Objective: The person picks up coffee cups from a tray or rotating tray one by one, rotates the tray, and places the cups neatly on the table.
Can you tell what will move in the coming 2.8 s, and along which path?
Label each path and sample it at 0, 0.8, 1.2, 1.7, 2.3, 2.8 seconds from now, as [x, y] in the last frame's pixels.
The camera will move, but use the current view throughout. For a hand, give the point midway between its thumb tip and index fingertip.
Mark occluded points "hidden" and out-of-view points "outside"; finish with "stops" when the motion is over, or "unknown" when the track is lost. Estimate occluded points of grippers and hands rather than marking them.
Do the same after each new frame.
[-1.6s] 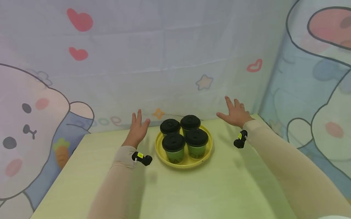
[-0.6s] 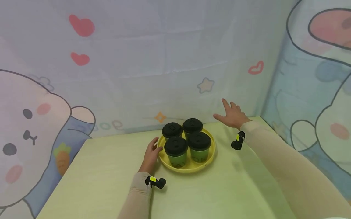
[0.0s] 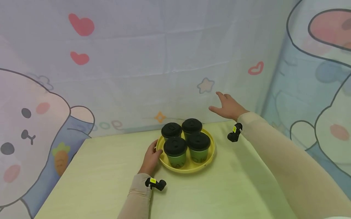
green coffee cup with black lid: [192, 128] [192, 128] [192, 128] [191, 129] [194, 124] [202, 119]
right hand: [210, 101] [190, 105] [185, 117] [185, 122] [187, 116] [195, 109]

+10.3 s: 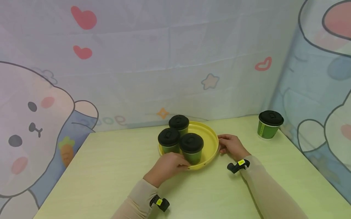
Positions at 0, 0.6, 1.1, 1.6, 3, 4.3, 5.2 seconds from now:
left hand: [188, 164] [207, 166] [216, 153] [210, 156] [199, 162] [198, 160] [207, 155]

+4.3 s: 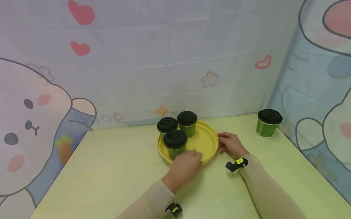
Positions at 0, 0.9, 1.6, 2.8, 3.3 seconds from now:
left hand: [197, 158] [206, 153] [203, 157] [191, 159] [144, 124]

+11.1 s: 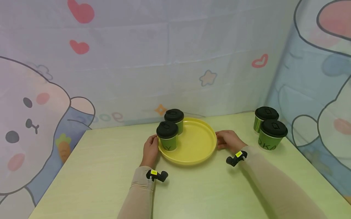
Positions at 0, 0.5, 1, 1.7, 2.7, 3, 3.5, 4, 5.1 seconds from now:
left hand: [157, 134] [157, 134] [151, 130] [171, 112] [209, 151] [207, 153] [202, 157] [196, 159] [171, 140]

